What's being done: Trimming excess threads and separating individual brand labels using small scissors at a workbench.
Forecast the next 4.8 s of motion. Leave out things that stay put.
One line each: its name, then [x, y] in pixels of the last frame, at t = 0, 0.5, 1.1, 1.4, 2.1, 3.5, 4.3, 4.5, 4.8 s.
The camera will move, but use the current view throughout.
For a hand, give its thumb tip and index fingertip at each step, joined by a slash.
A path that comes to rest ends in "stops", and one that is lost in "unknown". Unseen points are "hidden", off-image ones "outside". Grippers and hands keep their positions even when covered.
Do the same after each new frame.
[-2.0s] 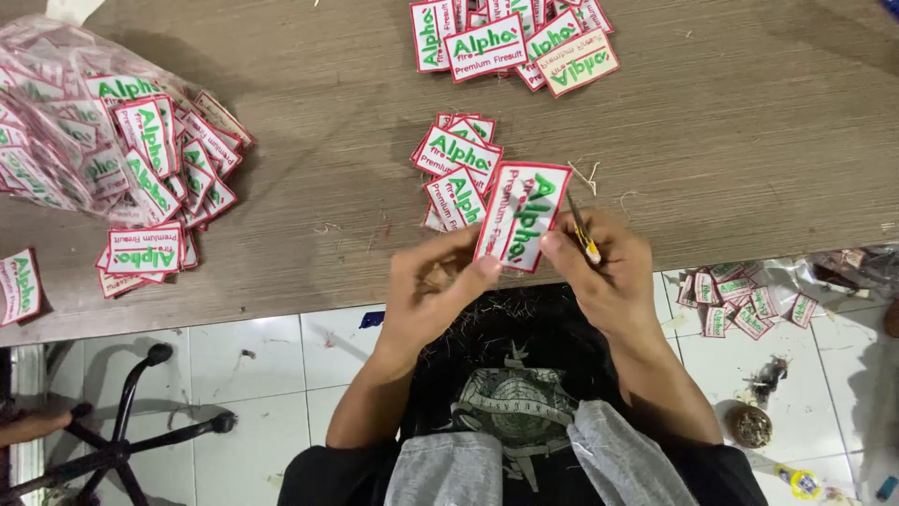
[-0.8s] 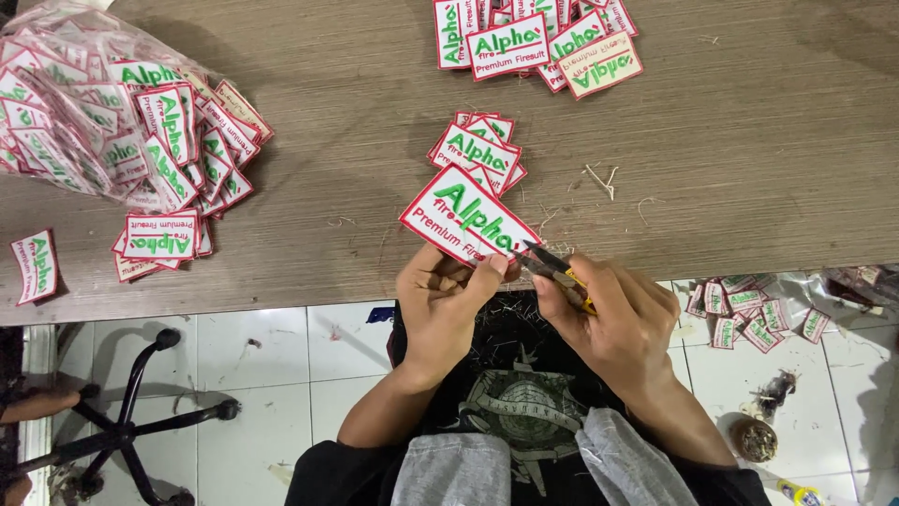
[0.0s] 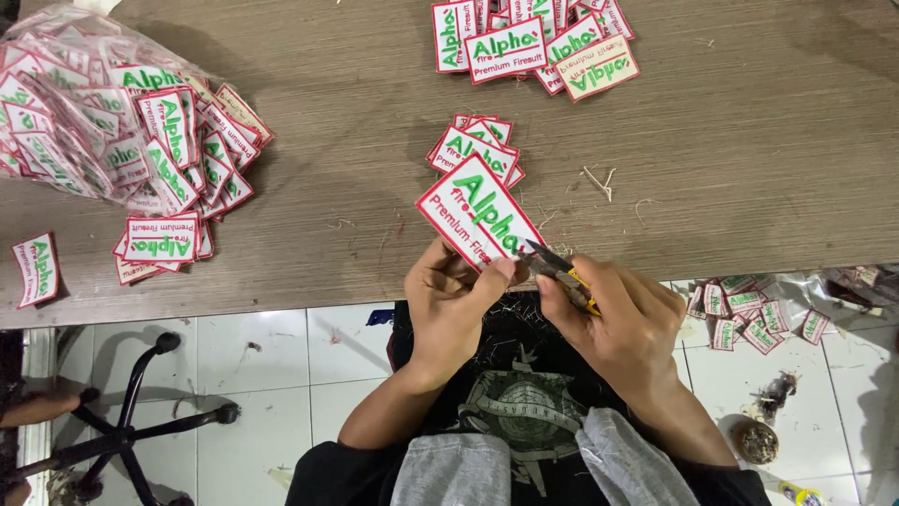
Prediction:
red-bordered Alpha label patch: [480, 216] [471, 218] [472, 222] [470, 225] [480, 241] [490, 218] [502, 229] [524, 218] [490, 244]
yellow-handled thread snips: [566, 274] [565, 279] [563, 280] [560, 282] [594, 278] [574, 287] [591, 289] [613, 279] [581, 281]
left hand: [510, 261]/[490, 241] [509, 258]/[491, 237] [500, 262]/[489, 247] [500, 266]/[485, 250] [512, 299]/[496, 275] [515, 264]/[501, 240] [530, 299]/[525, 264] [440, 221]/[445, 204] [523, 262]/[510, 239]
right hand: [543, 277]/[573, 270] [542, 278]/[569, 271] [539, 280]/[567, 273] [536, 281]/[560, 276] [543, 271]/[548, 266] [547, 299]/[577, 292] [547, 274]/[559, 279] [575, 264]/[572, 270] [547, 279]/[557, 288]

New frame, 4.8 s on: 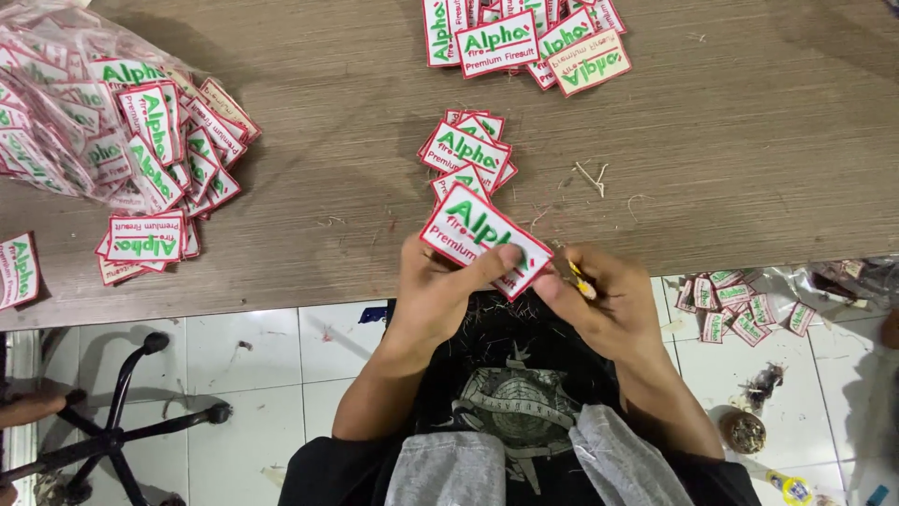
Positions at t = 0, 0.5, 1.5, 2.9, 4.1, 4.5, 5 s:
red-bordered Alpha label patch: [486, 240] [482, 244] [484, 256] [487, 282] [494, 278] [507, 288] [498, 289]
yellow-handled thread snips: [577, 277] [568, 275] [588, 260] [564, 260] [588, 264] [613, 248] [577, 260]
left hand: [520, 258]/[506, 235] [499, 237]/[495, 234] [511, 257]/[496, 236] [498, 278]/[501, 262] [499, 262]/[496, 248] [498, 259]/[514, 264] [494, 263]/[501, 261]
right hand: [543, 276]/[553, 284] [549, 289]/[574, 263] [552, 259]/[548, 256] [527, 259]/[537, 258] [563, 274]/[586, 266] [563, 230]/[549, 224] [584, 251]/[564, 275]

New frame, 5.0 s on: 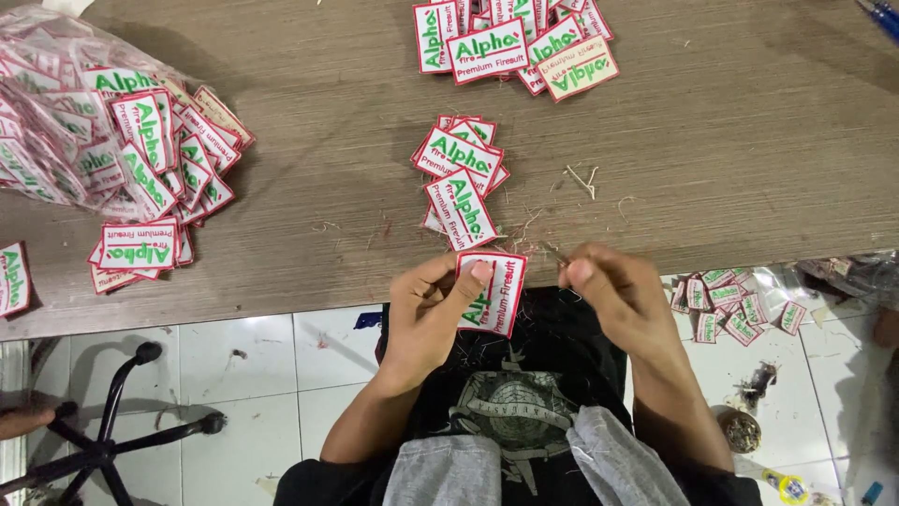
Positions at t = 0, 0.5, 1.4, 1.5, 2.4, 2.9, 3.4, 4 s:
red-bordered Alpha label patch: [490, 292] [493, 296] [507, 309] [509, 311] [498, 308] [466, 284] [478, 281] [480, 286]
yellow-handled thread snips: [567, 263] [571, 265] [566, 274] [556, 275] [545, 266] [553, 237] [520, 252] [527, 249]
left hand: [486, 267]/[493, 265] [489, 275]/[497, 264] [503, 285]/[510, 301] [505, 290]/[510, 301] [465, 234]/[482, 231] [472, 267]/[459, 254] [476, 263]/[460, 234] [474, 267]/[457, 240]
right hand: [575, 254]/[555, 278] [580, 257]/[569, 296] [562, 272]/[576, 309] [556, 275]/[564, 307] [522, 270]/[524, 281] [569, 225]/[529, 235] [521, 252]/[500, 278] [537, 252]/[526, 266]

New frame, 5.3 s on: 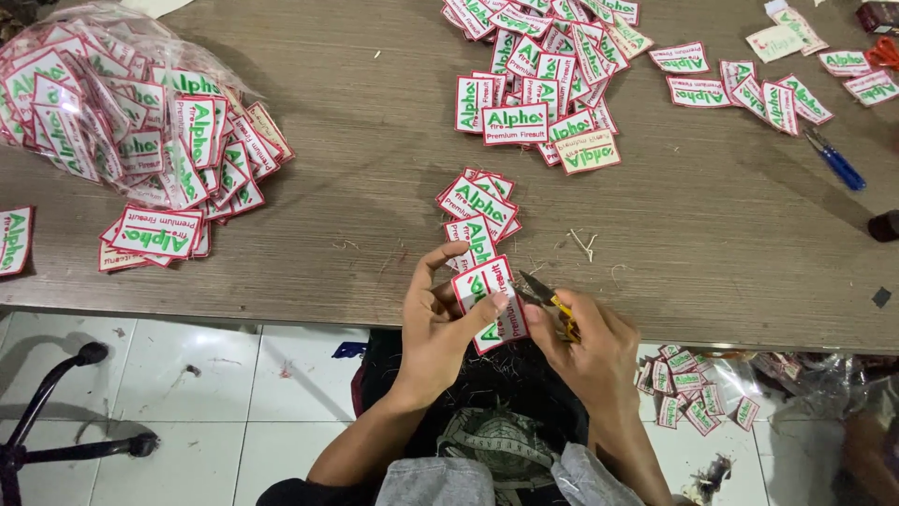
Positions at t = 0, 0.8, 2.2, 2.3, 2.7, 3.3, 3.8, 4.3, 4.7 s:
red-bordered Alpha label patch: [490, 304] [491, 306] [504, 301] [504, 302] [504, 286] [506, 285] [509, 290] [509, 288] [506, 295]
yellow-handled thread snips: [553, 304] [553, 305] [559, 321] [559, 320] [561, 305] [599, 310] [553, 313] [565, 303] [562, 302]
left hand: [505, 298]/[468, 250] [496, 305]/[473, 250] [486, 282]/[487, 262] [416, 231]/[447, 216] [499, 295]/[488, 315] [496, 287]/[496, 311] [499, 294]/[505, 284] [508, 296]/[506, 272] [504, 305]/[505, 276]
right hand: [530, 307]/[556, 298] [527, 303]/[554, 297] [532, 313]/[532, 320] [531, 314]/[532, 319] [538, 300]/[555, 298] [563, 303]/[555, 303] [528, 313]/[553, 305] [537, 303]/[567, 297] [533, 299]/[562, 295]

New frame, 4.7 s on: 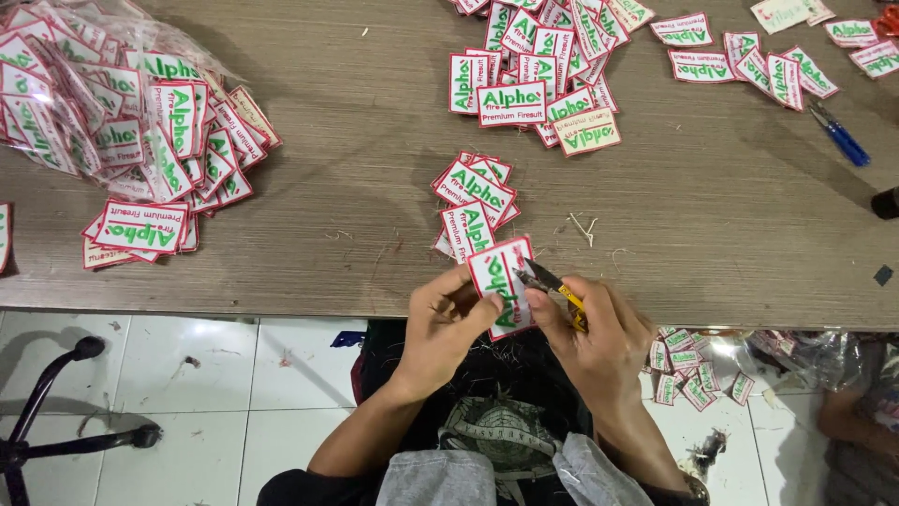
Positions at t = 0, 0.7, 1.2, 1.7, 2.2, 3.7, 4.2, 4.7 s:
red-bordered Alpha label patch: [504, 287] [497, 275] [500, 283] [503, 296] [503, 303] [514, 292] [547, 274] [554, 277]
yellow-handled thread snips: [562, 292] [574, 295] [550, 298] [578, 298] [602, 323] [596, 282] [636, 271] [641, 277]
left hand: [503, 297]/[503, 266] [501, 269]/[502, 262] [500, 282]/[491, 250] [501, 292]/[490, 252] [502, 298]/[496, 267] [468, 252]/[468, 222] [472, 268]/[469, 236] [471, 259]/[485, 273]
right hand: [532, 290]/[562, 285] [555, 304]/[570, 292] [526, 301]/[551, 290] [564, 297]/[567, 305] [543, 289]/[556, 279] [544, 281]/[551, 275] [590, 266]/[588, 271] [597, 273]/[594, 279]

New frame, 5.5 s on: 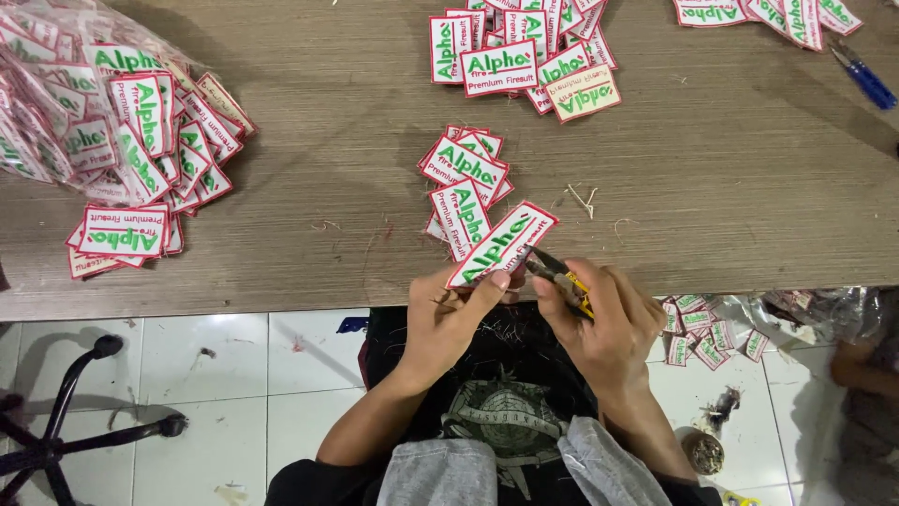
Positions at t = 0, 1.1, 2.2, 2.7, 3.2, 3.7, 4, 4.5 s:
red-bordered Alpha label patch: [500, 249] [503, 257] [519, 269] [530, 284] [531, 287] [525, 275] [522, 276] [528, 287]
yellow-handled thread snips: [565, 281] [564, 289] [565, 294] [560, 298] [559, 301] [561, 292] [567, 286] [579, 272]
left hand: [525, 271]/[523, 280] [512, 285]/[515, 288] [500, 274]/[503, 269] [517, 282]/[518, 283] [515, 289]/[511, 290] [510, 274]/[514, 274] [501, 270]/[505, 272] [510, 284]/[519, 293]
right hand: [539, 277]/[568, 266] [556, 294]/[568, 291] [538, 295]/[569, 288] [537, 304]/[570, 293] [537, 310]/[567, 299] [534, 297]/[570, 292] [547, 296]/[572, 294] [575, 252]/[569, 250]

